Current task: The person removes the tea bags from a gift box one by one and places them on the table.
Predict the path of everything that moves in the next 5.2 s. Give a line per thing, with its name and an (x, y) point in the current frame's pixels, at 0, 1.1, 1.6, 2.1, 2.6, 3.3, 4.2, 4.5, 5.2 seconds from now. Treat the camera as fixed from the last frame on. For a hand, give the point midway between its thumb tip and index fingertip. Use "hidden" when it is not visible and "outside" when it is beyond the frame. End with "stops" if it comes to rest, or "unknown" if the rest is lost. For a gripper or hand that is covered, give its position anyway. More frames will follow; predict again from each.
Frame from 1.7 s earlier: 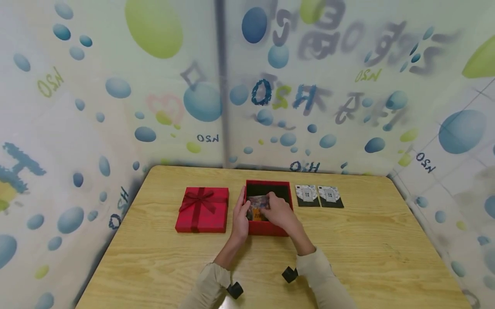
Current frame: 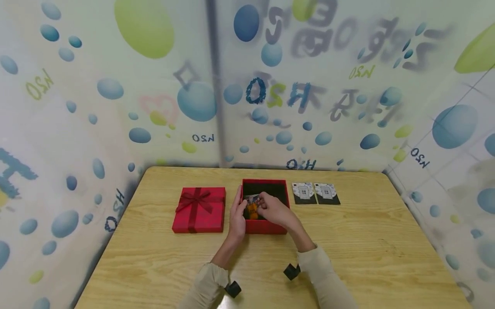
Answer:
tea bag with orange label: (253, 210) (254, 203) (258, 198) (267, 189) (282, 184) (298, 180) (323, 180) (330, 183) (347, 189)
right hand: (252, 206) (254, 202) (258, 194) (270, 186) (284, 180) (302, 176) (327, 179) (335, 182) (351, 191)

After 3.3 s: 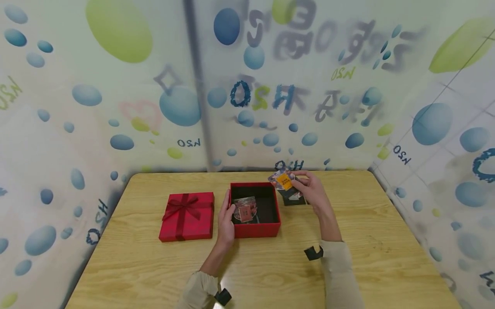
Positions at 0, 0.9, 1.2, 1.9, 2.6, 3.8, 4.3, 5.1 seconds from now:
tea bag with orange label: (285, 182) (310, 180) (317, 183) (334, 188) (336, 193) stops
right hand: (289, 177) (315, 179) (322, 182) (338, 190) (343, 196) (346, 195) (339, 193) (313, 188)

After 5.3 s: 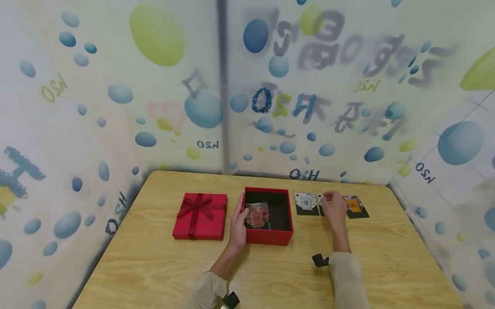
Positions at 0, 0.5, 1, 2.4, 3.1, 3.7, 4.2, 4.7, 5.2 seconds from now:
tea bag with red label: (258, 217) (258, 217) (258, 217) (254, 217) (254, 218) (253, 217) (255, 215) (263, 210) (263, 209)
right hand: (321, 196) (300, 192) (276, 192) (258, 209) (255, 211) (253, 212) (256, 207) (267, 200) (269, 199)

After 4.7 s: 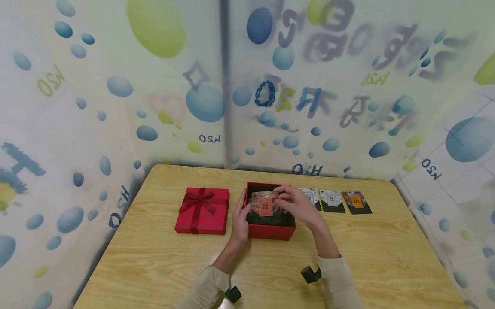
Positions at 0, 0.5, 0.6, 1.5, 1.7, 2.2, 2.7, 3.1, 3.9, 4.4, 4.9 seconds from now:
tea bag with red label: (265, 206) (265, 205) (268, 204) (300, 209) (304, 210) (311, 215) (314, 222) (313, 223) stops
right hand: (270, 196) (271, 196) (274, 194) (305, 201) (308, 202) (315, 208) (318, 212) (319, 213) (318, 214) (313, 208) (290, 200)

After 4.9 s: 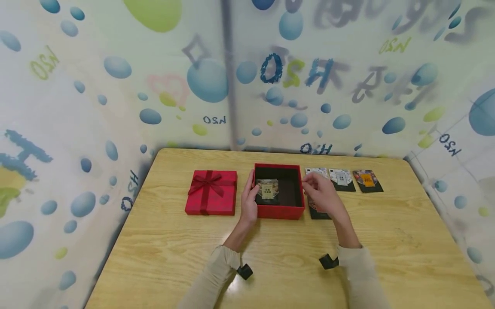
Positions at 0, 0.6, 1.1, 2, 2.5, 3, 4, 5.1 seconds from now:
right hand: (298, 183) (262, 188) (263, 189) (265, 185) (264, 186) (260, 188) (264, 183) (272, 177)

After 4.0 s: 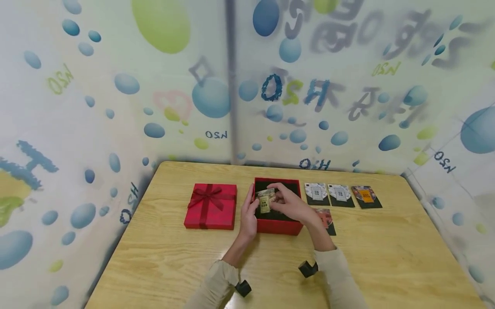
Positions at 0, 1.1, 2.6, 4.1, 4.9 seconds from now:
tea bag with pale green label: (265, 203) (272, 198) (286, 199) (353, 214) (354, 219)
right hand: (264, 195) (272, 189) (289, 190) (354, 204) (358, 213)

